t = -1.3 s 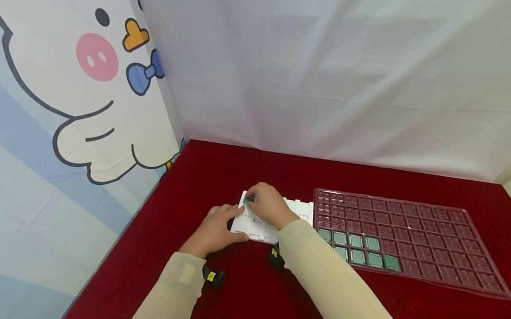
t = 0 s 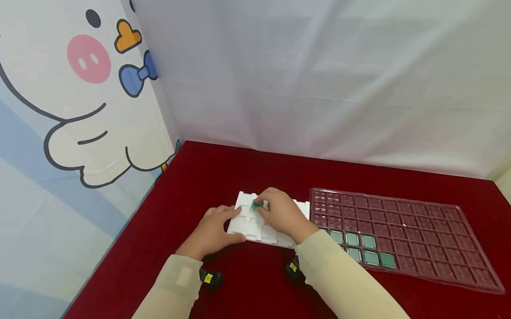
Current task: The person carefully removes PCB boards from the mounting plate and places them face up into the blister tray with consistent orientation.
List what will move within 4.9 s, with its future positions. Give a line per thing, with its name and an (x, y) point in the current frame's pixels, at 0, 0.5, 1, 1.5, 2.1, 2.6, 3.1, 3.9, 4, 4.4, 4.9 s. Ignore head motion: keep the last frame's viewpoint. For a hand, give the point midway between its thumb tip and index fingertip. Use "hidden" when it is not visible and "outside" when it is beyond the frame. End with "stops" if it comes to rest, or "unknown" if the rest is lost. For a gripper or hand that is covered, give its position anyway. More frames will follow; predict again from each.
small green PCB board: (255, 206) (264, 210) (279, 218) (290, 222) (299, 225) (308, 228) (318, 230) (335, 233) (338, 233) (349, 235) (358, 234)
right hand: (253, 204) (259, 209) (273, 217) (284, 222) (293, 225) (300, 227) (310, 230) (327, 232) (330, 232) (339, 233) (348, 233)

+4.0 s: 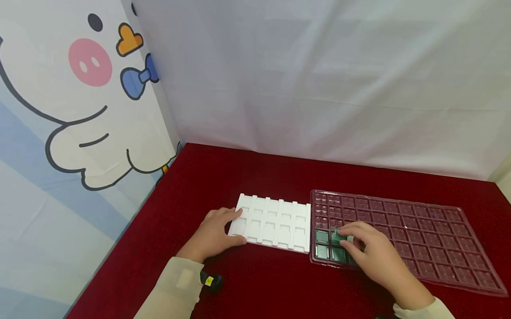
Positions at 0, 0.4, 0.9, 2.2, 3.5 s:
small green PCB board: (339, 235) (350, 236) (359, 236) (377, 240) hidden
right hand: (331, 234) (340, 235) (349, 234) (365, 238) unknown

